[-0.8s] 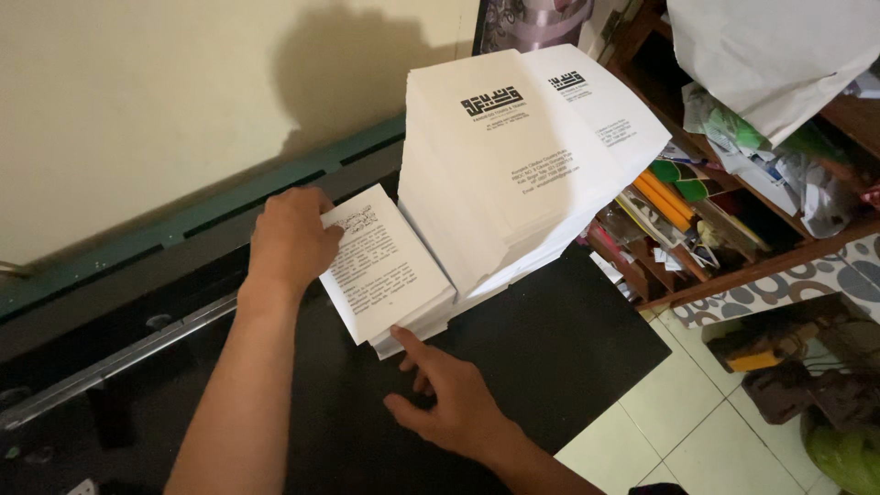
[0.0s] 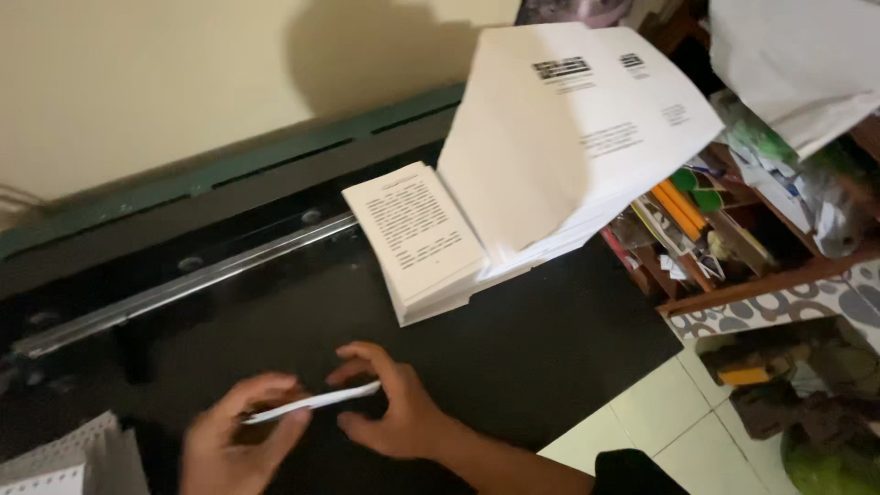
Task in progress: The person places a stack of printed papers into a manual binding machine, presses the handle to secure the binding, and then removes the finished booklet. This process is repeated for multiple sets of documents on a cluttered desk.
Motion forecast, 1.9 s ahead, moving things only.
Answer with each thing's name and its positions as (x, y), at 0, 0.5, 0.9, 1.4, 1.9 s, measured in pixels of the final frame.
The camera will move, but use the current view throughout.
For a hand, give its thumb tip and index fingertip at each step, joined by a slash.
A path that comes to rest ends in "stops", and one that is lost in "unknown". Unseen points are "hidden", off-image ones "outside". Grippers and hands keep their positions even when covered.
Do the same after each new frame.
thin stack of printed pages: (314, 401) (308, 406) (317, 394) (230, 364) (153, 358)
left hand: (302, 418)/(295, 396) (324, 419)/(314, 421) (321, 415)/(316, 408) (207, 412)/(184, 403) (263, 458)/(207, 429)
right hand: (344, 426)/(342, 364) (334, 415)/(329, 406) (336, 408)/(333, 393) (276, 390)/(281, 346) (192, 379)/(200, 344)

